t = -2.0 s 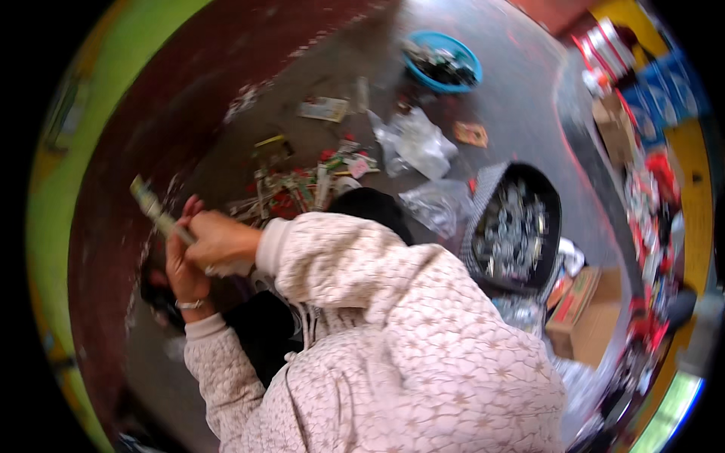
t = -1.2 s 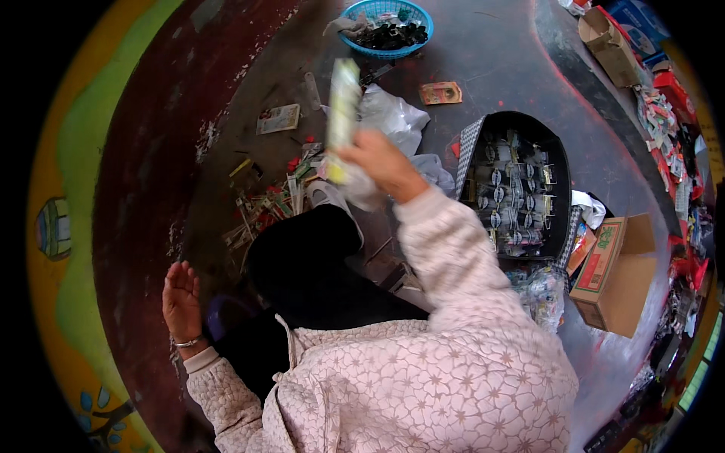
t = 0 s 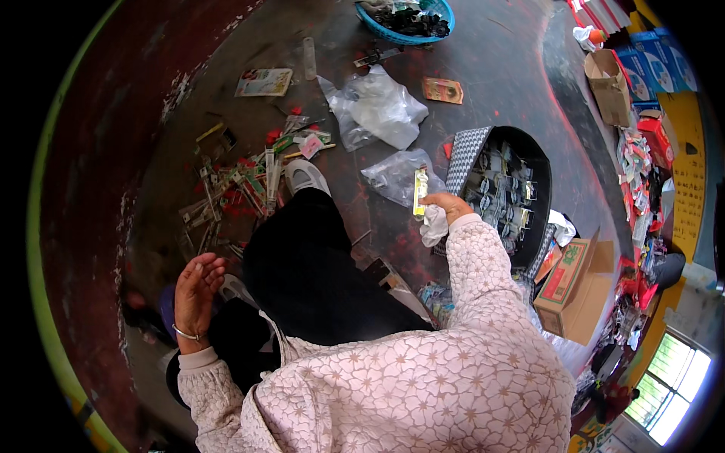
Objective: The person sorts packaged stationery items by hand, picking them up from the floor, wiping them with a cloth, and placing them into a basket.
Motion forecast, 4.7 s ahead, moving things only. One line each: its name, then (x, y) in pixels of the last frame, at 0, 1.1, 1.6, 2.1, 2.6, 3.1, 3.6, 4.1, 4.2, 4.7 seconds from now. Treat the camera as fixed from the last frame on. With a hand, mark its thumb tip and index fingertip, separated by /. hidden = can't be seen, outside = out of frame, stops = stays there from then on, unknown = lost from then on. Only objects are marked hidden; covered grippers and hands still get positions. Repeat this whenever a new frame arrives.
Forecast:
yellow-labelled stationery packets: (420, 193) (420, 168) (427, 158) (425, 160) (394, 158) (412, 164) (407, 160) (390, 157) stops
white wiping cloth: (434, 225) (433, 196) (422, 185) (416, 193) (382, 198) (404, 203) (416, 206) (400, 206) (399, 195) (417, 185)
left hand: (198, 262)/(210, 254) (212, 259)/(222, 254) (214, 258)/(223, 252) (204, 214)/(215, 207) (333, 187)/(368, 162) (353, 192)/(374, 176) (360, 196)/(381, 175) (361, 201)/(378, 188) (363, 201)/(379, 189) (334, 170)/(348, 150)
right hand: (420, 202)/(419, 202) (420, 180)/(422, 184) (426, 165)/(421, 166) (417, 171)/(412, 170) (387, 172)/(376, 171) (406, 177)/(397, 176) (409, 180)/(406, 184) (392, 180)/(387, 180) (399, 171)/(394, 172) (409, 176)/(412, 176)

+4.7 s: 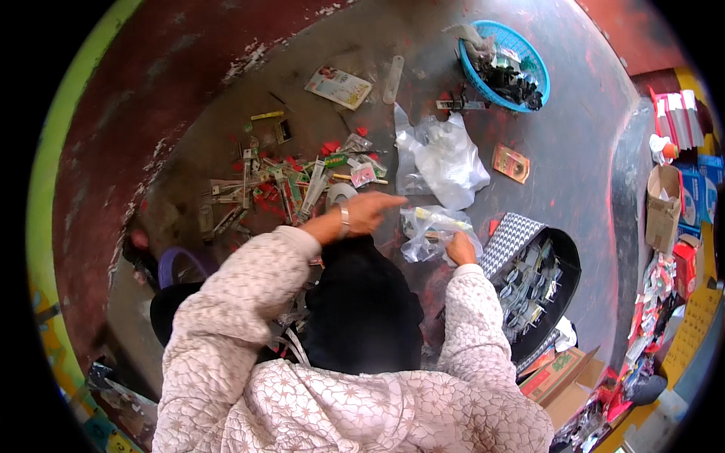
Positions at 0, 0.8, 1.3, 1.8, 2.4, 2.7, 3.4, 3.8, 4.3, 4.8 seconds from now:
white wiping cloth: (450, 251) (479, 206) (220, 210) (270, 222) (300, 229) (296, 222) (283, 198) (274, 178) (211, 236) (245, 227)
small clear plastic bag: (436, 232) (464, 219) (464, 219) (464, 219) (464, 219) (464, 219) (464, 219) (464, 219) hidden hidden
white-topped pen refill packet: hidden hidden hidden hidden hidden hidden hidden (245, 157) (196, 224) (191, 222)
left hand: (378, 219)/(400, 203) (186, 238)/(186, 210) (132, 282)/(135, 249) (125, 283)/(130, 261) (137, 273)/(148, 258) (136, 275)/(147, 261) (142, 273)/(154, 263) (166, 259)/(173, 247) (208, 260)/(219, 262) (167, 248)/(171, 239)
right hand: (446, 240)/(449, 240) (484, 144)/(473, 159) (206, 199)/(201, 194) (302, 234)/(299, 230) (289, 253)/(278, 249) (272, 212)/(269, 205) (309, 180)/(309, 177) (245, 163)/(249, 172) (186, 218)/(190, 222) (220, 201)/(224, 209)

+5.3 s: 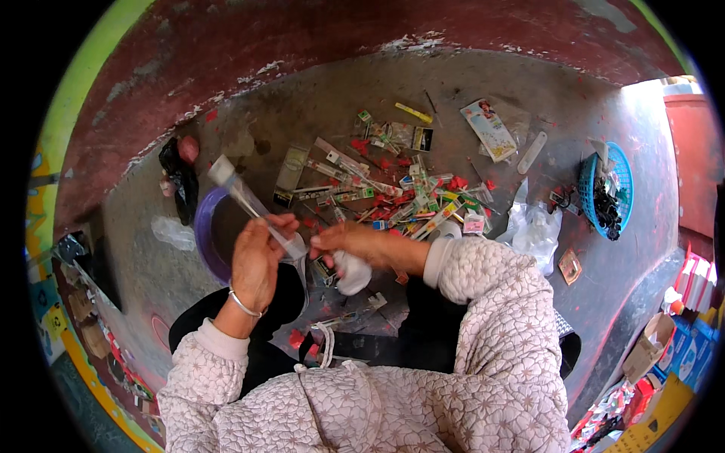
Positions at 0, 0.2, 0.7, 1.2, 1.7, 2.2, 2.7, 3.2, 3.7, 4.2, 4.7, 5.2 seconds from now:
white wiping cloth: (351, 272) (358, 263) (374, 241) (390, 221) (393, 257) hidden hidden hidden (444, 217) (447, 241) (458, 229) (473, 213)
white-topped pen refill packet: (252, 204) (263, 200) (279, 198) (265, 200) (265, 200) (288, 183) (297, 194) (298, 189) (300, 192) (308, 188) (306, 192) (300, 195)
green-topped pen refill packet: hidden hidden hidden (346, 155) (256, 207) (278, 210) (285, 215) (286, 212) (288, 214) (295, 208) (293, 214) (289, 215)
bunch of clear pen refill packets: hidden hidden hidden hidden hidden hidden hidden hidden (405, 171) (447, 202) (391, 214) (469, 190)
long teal stationery packet: hidden hidden hidden hidden hidden hidden (424, 191) (431, 194) (443, 200) stops
left hand: (262, 218)/(280, 221) (268, 217)/(281, 227) (279, 219)/(293, 229) (277, 218)/(287, 220) (278, 217)/(286, 222) (301, 238)/(301, 222) (304, 246)/(312, 233) (308, 246)/(313, 235) (308, 244)/(313, 236) (311, 244)/(316, 236) (314, 245)/(318, 238) (308, 240)/(317, 238)
right hand: (317, 237)/(322, 254) (377, 185)/(380, 168) (390, 192)/(389, 179) (370, 210)/(358, 196) (368, 244)/(354, 234) (430, 210)/(425, 189) (419, 194)/(431, 197) (394, 210)/(396, 201) (426, 194)/(424, 191) (435, 222)/(438, 218) (397, 222)/(404, 214) (469, 188)/(466, 184)

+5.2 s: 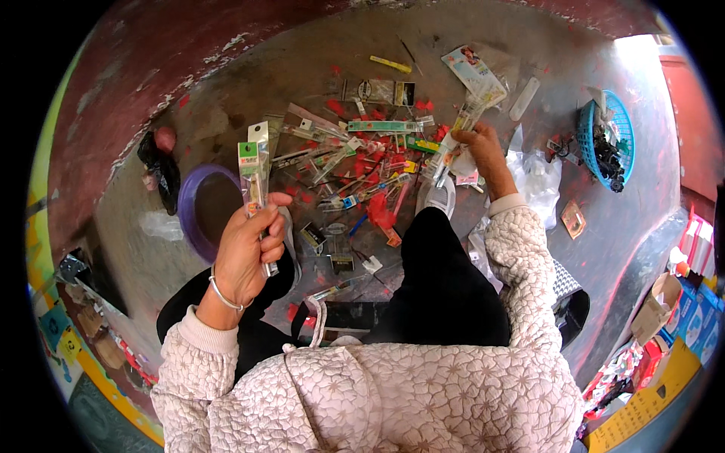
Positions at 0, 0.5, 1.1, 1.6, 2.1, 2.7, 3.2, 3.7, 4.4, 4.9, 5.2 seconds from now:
white wiping cloth: (462, 162) (441, 224) (386, 273) (395, 311) (366, 316) (360, 316) (361, 324) (352, 313) (367, 291) (380, 272) (378, 270)
white-topped pen refill packet: (261, 159) (272, 135) (307, 159) hidden hidden hidden hidden hidden hidden hidden hidden
green-topped pen refill packet: (252, 181) (265, 170) (297, 210) (245, 188) (244, 197) hidden hidden hidden hidden (318, 237) (321, 257)
bunch of clear pen refill packets: (455, 138) (404, 149) (343, 194) (302, 192) (267, 204) (250, 193) (231, 200) (252, 200) (271, 220) (271, 244) (297, 256)
left hand: (274, 205)/(285, 202) (294, 198)/(328, 187) (329, 283)/(344, 233) (289, 226)/(308, 195) (279, 217)/(304, 200) (267, 215)/(287, 202) (255, 224)/(275, 208) (265, 233)/(306, 213) (297, 254)/(314, 240) (289, 280)/(311, 288) (301, 317)/(343, 281)
right hand: (455, 135)/(452, 132) (389, 147)/(393, 138) (337, 202)/(349, 166) (334, 240)/(343, 221) (290, 267)/(305, 253) (308, 242)/(278, 213) (295, 249)/(302, 266) (289, 239)/(298, 263) (316, 239)/(309, 196) (359, 182)/(356, 188) (349, 186)/(352, 181)

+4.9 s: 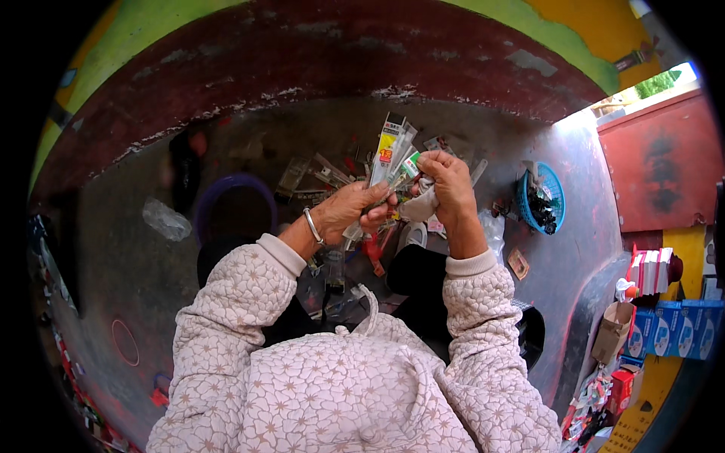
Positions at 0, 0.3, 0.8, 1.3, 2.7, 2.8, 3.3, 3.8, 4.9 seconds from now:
white wiping cloth: (418, 206) (415, 208) (433, 204) (434, 213) hidden hidden (422, 152) (424, 148) (469, 137)
green-topped pen refill packet: (400, 176) (396, 188) (391, 189) (385, 189) hidden hidden hidden hidden hidden
bunch of clear pen refill packets: (383, 170) (383, 188) (390, 208) (382, 209) (385, 218) (384, 219) (384, 205) (390, 192) (398, 195)
left hand: (385, 189)/(389, 202) (395, 200)/(406, 201) (399, 224)/(399, 229) (398, 215)/(400, 221) (387, 219)/(387, 220) (388, 227)/(389, 227) (386, 223)/(386, 225) (397, 211)/(395, 212) (385, 217)/(384, 225)
right hand: (420, 158)/(416, 162) (414, 160)/(412, 162) (420, 156)/(421, 155) (414, 164)/(414, 170) (374, 179)/(383, 160) (381, 174)/(389, 155) (398, 159)/(430, 126) (408, 151)/(426, 149) (455, 137)/(462, 137)

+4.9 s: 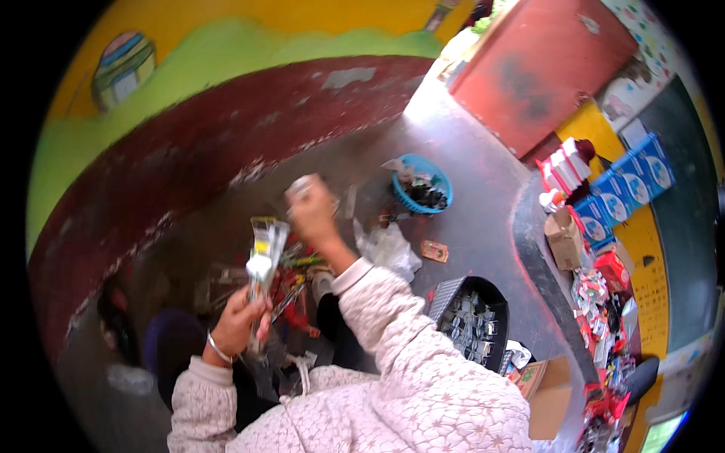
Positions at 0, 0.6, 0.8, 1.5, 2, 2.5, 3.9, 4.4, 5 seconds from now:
white wiping cloth: (300, 189) (273, 206) (307, 227) (279, 263) (261, 243) (295, 251) (283, 231) (305, 207) (288, 266)
bunch of clear pen refill packets: (262, 272) (255, 270) (249, 271) (260, 272) (258, 296) (252, 272) (245, 266) (252, 276) (230, 259)
left hand: (261, 294)/(265, 300) (261, 283)/(269, 287) (250, 274)/(262, 282) (253, 272)/(274, 274) (269, 286)/(274, 281) (256, 275)/(263, 266) (261, 279)/(266, 275) (263, 294)/(270, 290) (241, 272)/(246, 271)
right hand: (289, 196)/(296, 193) (269, 213)/(270, 205) (291, 205)/(292, 200) (253, 244)/(255, 243) (251, 239)/(254, 233) (274, 226)/(281, 236) (272, 220)/(272, 212) (297, 187)/(297, 185) (259, 226)/(269, 235)

